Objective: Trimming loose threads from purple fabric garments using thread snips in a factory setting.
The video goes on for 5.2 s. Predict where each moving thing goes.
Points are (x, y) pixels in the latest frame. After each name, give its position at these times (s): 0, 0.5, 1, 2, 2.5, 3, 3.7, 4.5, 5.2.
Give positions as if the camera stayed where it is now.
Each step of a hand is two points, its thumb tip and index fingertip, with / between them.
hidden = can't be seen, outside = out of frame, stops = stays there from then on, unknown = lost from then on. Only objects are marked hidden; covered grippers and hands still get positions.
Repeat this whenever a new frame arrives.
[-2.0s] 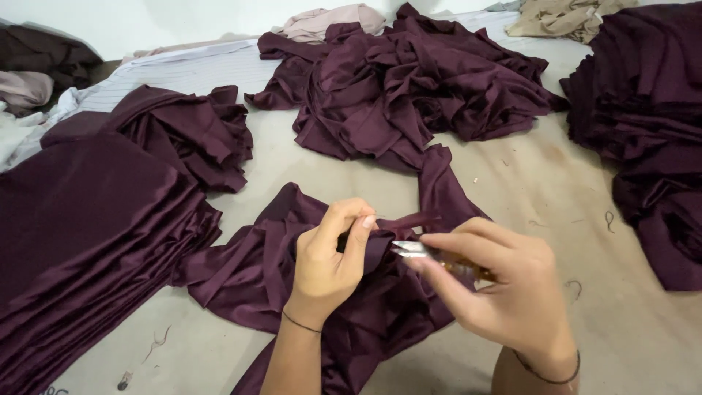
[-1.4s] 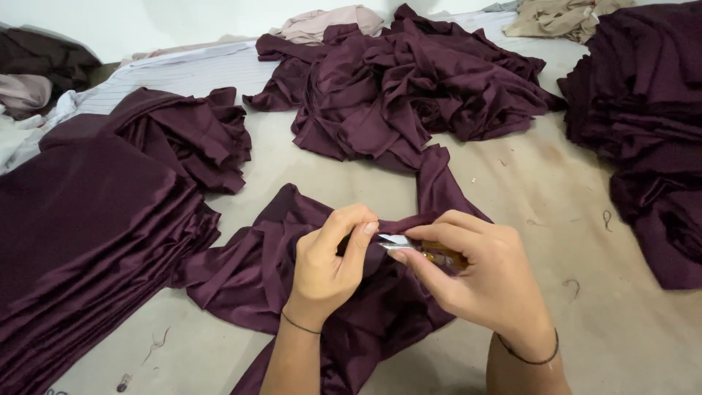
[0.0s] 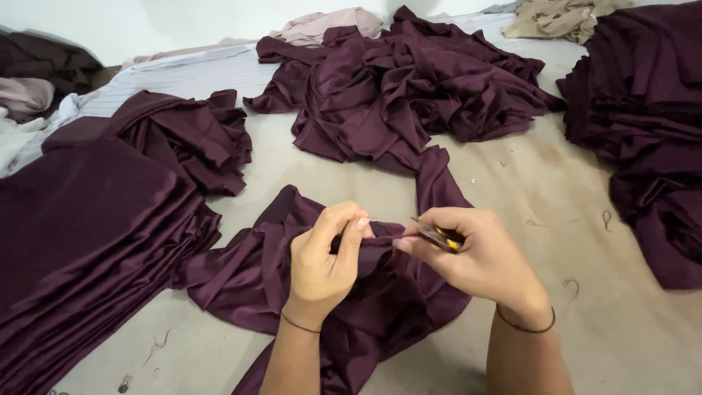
purple satin blouse: (358, 291) (334, 255) (365, 295) (366, 294) (365, 294) (366, 295) (368, 294) (338, 271) (338, 271)
yellow-handled thread snips: (439, 236) (444, 221) (438, 234) (434, 217) (441, 222) (426, 250) (410, 244) (503, 195) (491, 194)
left hand: (358, 222)/(365, 219) (411, 296)/(381, 315) (369, 246)/(370, 226) (372, 230)/(381, 227) (364, 224)/(370, 217) (367, 224)/(372, 219) (373, 226)/(378, 223) (426, 330)/(390, 345) unknown
right hand: (398, 247)/(411, 242) (405, 220)/(415, 234) (410, 236)/(412, 246) (408, 221)/(411, 226) (416, 229)/(410, 199) (406, 261)/(415, 232) (386, 254)/(400, 229) (470, 187)/(470, 178) (462, 185)/(465, 172)

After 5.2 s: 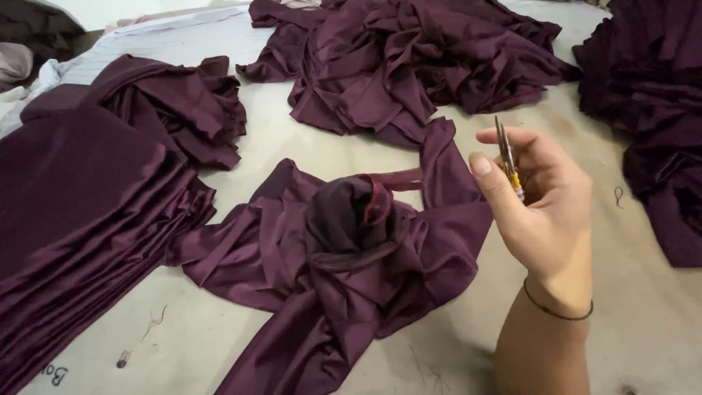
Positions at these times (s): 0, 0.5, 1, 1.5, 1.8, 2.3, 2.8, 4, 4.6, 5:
purple satin blouse: (340, 261) (340, 261) (356, 260) (391, 20) (403, 150) (399, 389) outside hidden outside hidden
yellow-handled thread snips: (510, 167) (428, 192) (444, 171) (484, 118) (525, 64) (536, 379) hidden outside outside outside
right hand: (477, 157)/(482, 142) (408, 209)/(415, 212) (431, 180)/(434, 171) outside (503, 101)/(493, 86) (489, 386)/(504, 345) outside/(424, 394) outside outside outside

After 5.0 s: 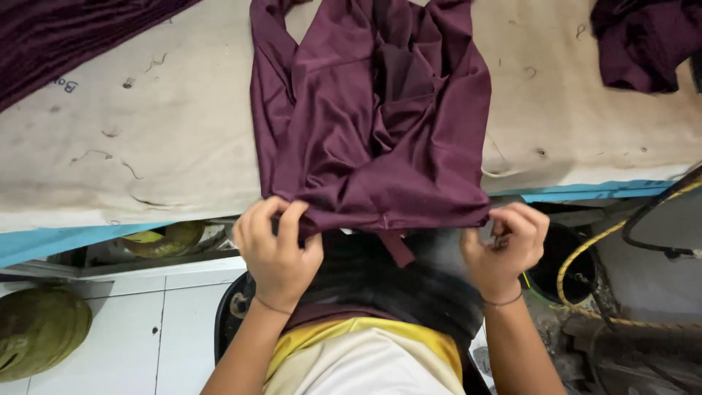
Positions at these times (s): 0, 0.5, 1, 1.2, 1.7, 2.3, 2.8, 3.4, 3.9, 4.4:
purple satin blouse: (371, 121) (382, 99) (393, 54) (386, 103) (360, 194) (355, 194) (338, 196) stops
yellow-handled thread snips: (496, 236) (520, 101) outside (565, 174) (545, 198) (613, 109) (444, 308) (429, 322) (444, 292) (431, 260)
left hand: (298, 218)/(307, 208) (307, 146)/(316, 115) outside (266, 160)/(327, 149) (305, 346)/(313, 319) (391, 333)/(405, 323) (346, 252)/(342, 272) (346, 268)/(360, 255) (349, 268)/(343, 249) (354, 287)/(356, 302)
right hand: (482, 205)/(493, 206) (505, 127)/(511, 78) (566, 24)/outside (514, 193)/(500, 179) (508, 185)/(514, 206) (590, 93)/(596, 76) (412, 300)/(410, 266) (399, 311)/(392, 311) (404, 298)/(407, 278) (394, 264)/(399, 262)

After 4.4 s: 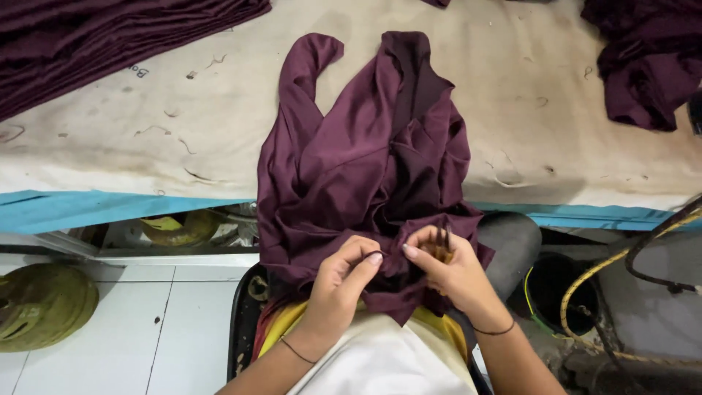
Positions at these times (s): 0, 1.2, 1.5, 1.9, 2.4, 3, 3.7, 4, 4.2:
yellow-handled thread snips: (443, 247) (420, 292) (419, 287) (420, 287) (422, 288) (458, 267) (592, 228) (617, 225) (593, 226)
left hand: (376, 256)/(377, 271) (385, 273)/(389, 268) (388, 279)/(396, 274) (395, 282)/(403, 277) (395, 281)/(404, 279) (381, 268)/(382, 252) (373, 317)/(380, 268) (363, 314)/(367, 274) (337, 269)/(344, 246)
right hand: (409, 248)/(414, 248) (421, 289)/(403, 269) (422, 292)/(410, 273) (423, 289)/(411, 277) (422, 290)/(410, 278) (422, 277)/(430, 270) (557, 232)/(562, 220) (603, 215)/(615, 211) (570, 215)/(578, 209)

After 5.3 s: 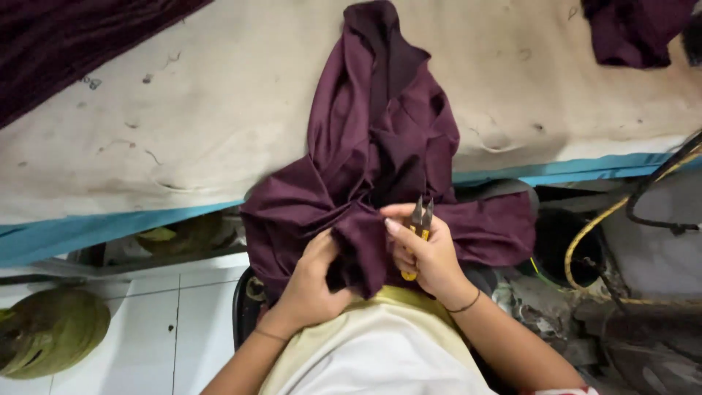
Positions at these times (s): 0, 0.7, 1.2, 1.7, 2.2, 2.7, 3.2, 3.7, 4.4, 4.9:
purple satin blouse: (367, 181) (364, 181) (358, 189) (361, 191) (367, 188) (363, 195) (365, 198) (364, 195) (365, 189) (366, 187)
yellow-handled thread snips: (418, 233) (408, 239) (420, 232) (440, 261) (418, 264) (422, 262) (405, 283) (432, 249) (431, 243) (427, 258)
left hand: (362, 278)/(353, 244) (367, 251)/(366, 235) (351, 262)/(354, 276) (366, 271)/(362, 287) (379, 280)/(381, 248) (371, 273)/(375, 266) (373, 282)/(379, 279) (359, 279)/(372, 274) (324, 265)/(317, 240) unknown
right hand: (389, 224)/(384, 211) (387, 237)/(391, 246) (386, 257)/(392, 204) (399, 282)/(402, 244) (387, 258)/(393, 275) (414, 265)/(394, 238) (397, 286)/(387, 271) (416, 272)/(401, 235) (410, 242)/(409, 246) (406, 269)/(404, 238)

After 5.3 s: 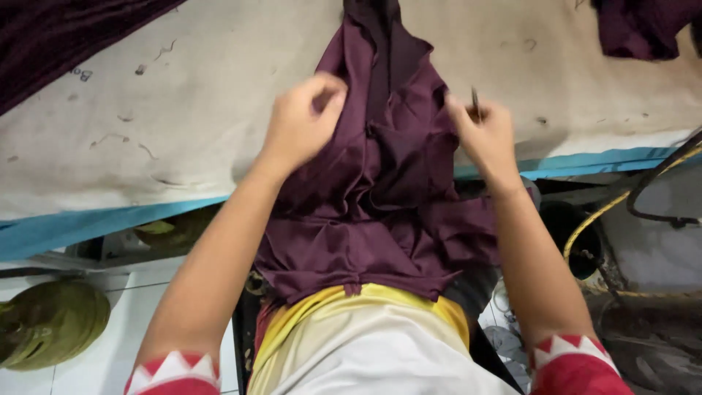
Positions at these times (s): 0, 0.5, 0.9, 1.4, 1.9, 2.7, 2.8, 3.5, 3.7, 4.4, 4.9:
purple satin blouse: (367, 181) (383, 169) (390, 191) (368, 216) (367, 210) (365, 212) (363, 213) (380, 219) (412, 224) (408, 215) (409, 211)
yellow-handled thread snips: (476, 110) (446, 64) (546, 232) (579, 223) (573, 196) (530, 213) (537, 213) (599, 237) (651, 253) (641, 252) (670, 240)
left hand: (338, 97)/(344, 95) (375, 44)/(326, 11) (329, 156)/(315, 151) (264, 244)/(275, 242) (294, 235)/(290, 231) (305, 228)/(321, 212) (296, 230)/(312, 211) (294, 219)/(299, 212) (280, 215)/(280, 214) (483, 276)/(464, 204) (470, 218)/(461, 222)
right hand: (447, 97)/(470, 128) (432, 79)/(443, 79) (509, 240)/(517, 229) (538, 236)/(548, 225) (533, 216)/(545, 200) (493, 212)/(494, 208) (502, 210)/(503, 208) (544, 232)/(555, 223) outside outside/(678, 232) outside

